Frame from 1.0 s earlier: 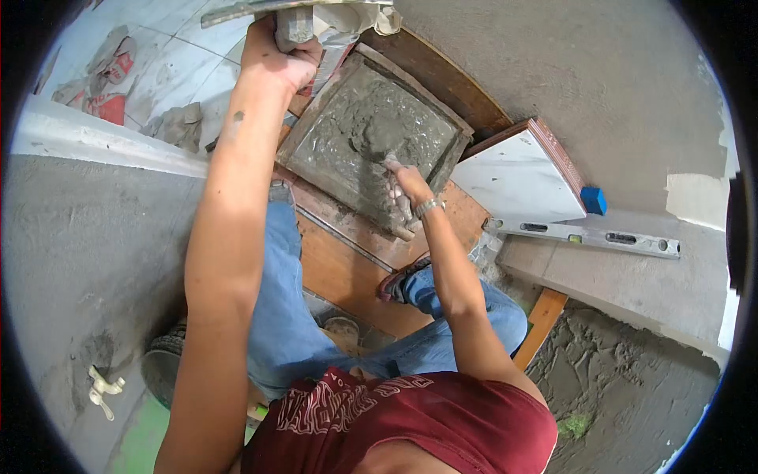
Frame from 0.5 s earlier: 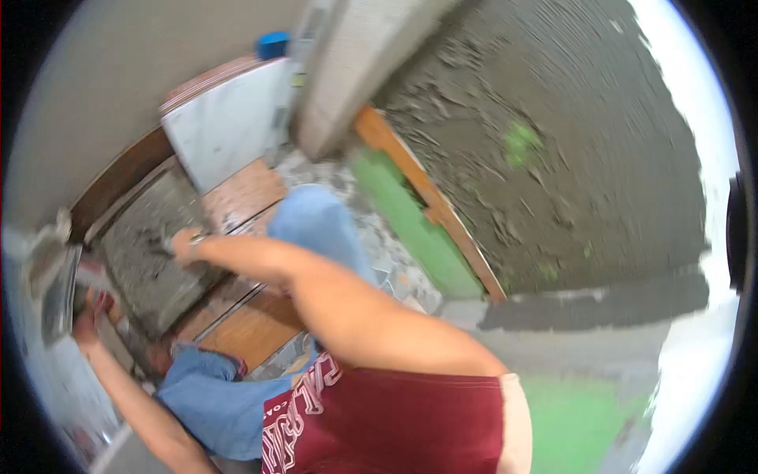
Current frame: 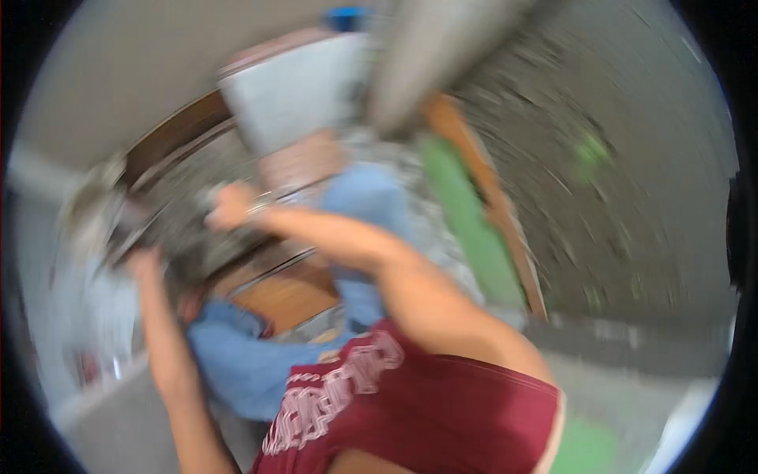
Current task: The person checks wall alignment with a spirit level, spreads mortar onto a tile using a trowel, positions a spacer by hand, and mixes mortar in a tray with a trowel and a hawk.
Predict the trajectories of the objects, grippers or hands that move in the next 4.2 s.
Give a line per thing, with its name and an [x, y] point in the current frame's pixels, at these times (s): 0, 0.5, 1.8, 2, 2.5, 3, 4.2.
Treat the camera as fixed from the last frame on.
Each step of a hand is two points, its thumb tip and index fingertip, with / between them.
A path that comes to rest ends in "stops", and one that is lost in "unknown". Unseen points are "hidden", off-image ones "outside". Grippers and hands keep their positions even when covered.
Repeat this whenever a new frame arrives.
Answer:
flat metal plastering hawk: [131, 237] [137, 240] [138, 240] [143, 236] [155, 230] [153, 236] [124, 261]
pointed masonry trowel: [200, 205] [173, 232] [255, 226] [222, 197] [209, 220] [212, 239] [201, 192]
left hand: [110, 231]/[120, 218] [133, 236]/[137, 223] [142, 227]/[145, 219] [141, 235]/[140, 231] [154, 228]/[149, 230] [143, 244]/[140, 238] [140, 245]/[123, 240]
right hand: [217, 221]/[224, 212] [191, 243]/[192, 223] [233, 222]/[257, 229] [239, 214]/[252, 215] [224, 237]/[232, 224] [222, 250]/[223, 232] [215, 211]/[219, 221]

